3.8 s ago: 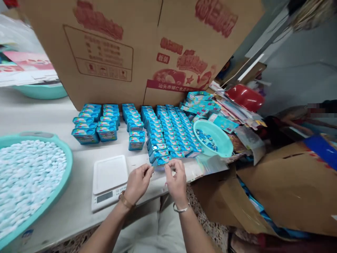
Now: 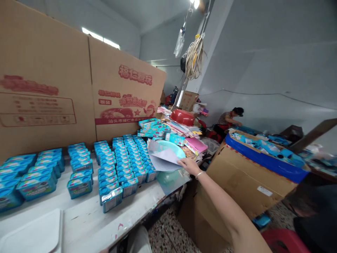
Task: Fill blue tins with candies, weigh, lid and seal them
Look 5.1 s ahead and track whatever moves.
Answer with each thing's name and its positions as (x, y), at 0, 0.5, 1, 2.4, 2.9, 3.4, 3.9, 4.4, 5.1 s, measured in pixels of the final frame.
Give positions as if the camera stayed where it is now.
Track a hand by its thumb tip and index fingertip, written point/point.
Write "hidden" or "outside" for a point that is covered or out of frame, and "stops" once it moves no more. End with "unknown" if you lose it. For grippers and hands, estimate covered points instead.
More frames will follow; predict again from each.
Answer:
holographic sticker sheet: (165, 160) (134, 231) outside outside (106, 250) outside (116, 232) outside outside
clear plastic bag: (158, 149) (158, 158) stops
right hand: (179, 160)/(182, 165) outside outside/(160, 224) (152, 207)/(151, 211) (151, 204)/(150, 207) (155, 209)/(156, 193) (159, 211)/(159, 214) (132, 236)/(133, 223) (107, 231)/(100, 218)

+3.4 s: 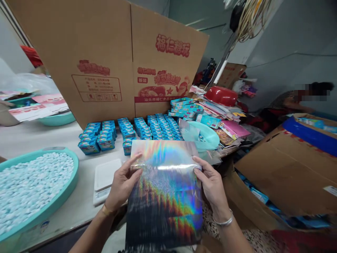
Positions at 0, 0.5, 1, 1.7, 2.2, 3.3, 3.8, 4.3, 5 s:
holographic sticker sheet: (164, 193) (167, 174) (165, 194) (159, 189) (155, 194) (120, 183) (118, 189) (133, 194) (131, 188)
left hand: (145, 171)/(141, 154) (144, 171)/(143, 166) (159, 179)/(159, 183) (151, 164)/(155, 174) (151, 163)/(155, 172) (100, 157)/(108, 168) (97, 160)/(105, 172) (123, 170)/(130, 178) (124, 159)/(128, 170)
right hand: (195, 169)/(194, 159) (200, 171)/(199, 174) (176, 182)/(175, 175) (158, 174)/(153, 165) (156, 173)/(149, 164) (114, 166)/(109, 162) (117, 171)/(109, 173) (132, 183)/(124, 170) (132, 168)/(129, 153)

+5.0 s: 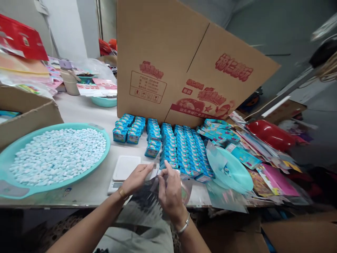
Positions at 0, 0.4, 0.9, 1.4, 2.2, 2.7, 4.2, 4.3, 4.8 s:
holographic sticker sheet: (150, 197) (129, 192) (132, 186) (132, 186) (132, 186) (132, 186) (132, 186) (132, 186) (128, 191)
silver seal strip: hidden (165, 163) (168, 155) (167, 156) hidden hidden hidden hidden hidden
silver seal strip: hidden hidden (177, 142) (174, 145) (170, 150) (170, 159) (169, 163) stops
left hand: (156, 164)/(154, 176) (128, 153)/(125, 153) (165, 155)/(162, 162) (163, 154)/(159, 160) (163, 150)/(165, 148) (168, 156)/(164, 165) (164, 163)/(162, 167) (163, 164)/(161, 167) (142, 140)/(151, 141)
right hand: (161, 177)/(165, 162) (176, 160)/(186, 151) (175, 151)/(181, 146) (174, 154)/(181, 147) (179, 152)/(180, 149) (177, 155)/(177, 160) (174, 161)/(176, 160) (176, 161)/(176, 160) (145, 171)/(144, 162)

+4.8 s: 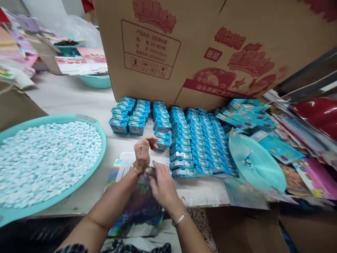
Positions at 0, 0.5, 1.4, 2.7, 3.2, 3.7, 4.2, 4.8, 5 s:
holographic sticker sheet: (134, 197) (138, 202) (136, 203) (137, 200) (137, 189) stops
silver seal strip: hidden hidden hidden hidden (177, 157) (183, 149) (180, 146) stops
left hand: (146, 140)/(159, 140) (135, 154)/(139, 151) (133, 154)/(137, 146) (134, 154)/(137, 146) (147, 152)/(149, 147) (178, 146)/(176, 155) (174, 145)/(173, 148) (174, 145)/(172, 150) (175, 146)/(172, 152)
right hand: (152, 176)/(151, 164) (149, 165)/(144, 156) (138, 170)/(134, 164) (133, 178)/(132, 180) (186, 151)/(185, 155) (188, 143)/(189, 149) (186, 142)/(186, 148) (185, 144)/(184, 148) (186, 145)/(187, 144)

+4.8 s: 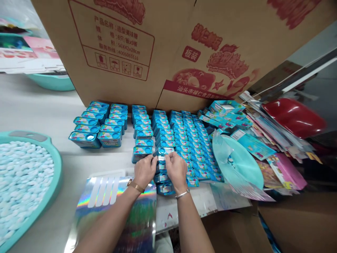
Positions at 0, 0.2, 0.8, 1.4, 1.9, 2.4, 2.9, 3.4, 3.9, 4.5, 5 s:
holographic sticker sheet: (117, 214) (117, 214) (117, 214) (117, 214) (117, 214) (117, 214) (117, 214) (117, 214) (117, 214) (113, 232) (107, 239)
silver seal strip: (162, 159) (162, 159) (165, 168) (165, 168) (165, 168) (165, 168) (165, 168) (165, 168) hidden hidden hidden
silver seal strip: hidden hidden (172, 171) (165, 158) (159, 151) (162, 147) (162, 150) (162, 150) (166, 155) stops
blue candy tin: (142, 153) (142, 153) (142, 153) (142, 153) (142, 153) (124, 155) stops
blue candy tin: (144, 143) (144, 143) (144, 143) (144, 143) (144, 143) (126, 143) stops
left hand: (156, 157)/(155, 162) (157, 158)/(155, 164) (151, 161)/(159, 162) (159, 155)/(160, 164) (155, 151)/(159, 156) (158, 146)/(157, 154) (157, 147)/(154, 155) (158, 149)/(156, 158) (152, 148)/(155, 149) (114, 190)/(118, 190) (115, 186)/(121, 167)
right hand: (168, 155)/(168, 160) (169, 156)/(170, 154) (175, 149)/(176, 151) (165, 148)/(169, 143) (162, 147)/(163, 143) (167, 143)/(169, 140) (168, 147)/(169, 145) (170, 149)/(168, 145) (152, 199)/(146, 193) (134, 200)/(128, 183) (122, 200)/(118, 187)

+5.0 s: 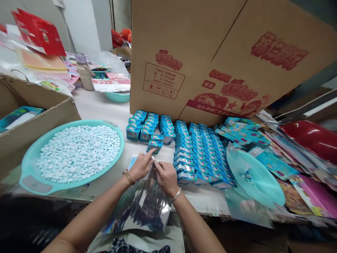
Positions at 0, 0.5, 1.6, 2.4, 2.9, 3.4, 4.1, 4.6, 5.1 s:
holographic sticker sheet: (141, 197) (142, 194) (143, 195) (143, 195) (142, 195) (140, 180) stops
silver seal strip: hidden hidden hidden hidden (158, 172) (182, 151) (186, 142) stops
left hand: (152, 159)/(156, 149) (152, 158)/(157, 149) (154, 159)/(159, 150) (155, 160)/(160, 150) (150, 155)/(155, 146) (177, 154)/(177, 152) (182, 139)/(178, 144) (181, 141)/(178, 147) (178, 141)/(178, 144)
right hand: (156, 169)/(154, 161) (157, 173)/(153, 165) (158, 176)/(156, 164) (159, 165)/(157, 165) (167, 171)/(165, 175) (188, 148)/(188, 152) (191, 141)/(190, 144) (190, 142)/(189, 145) (191, 138)/(195, 140)

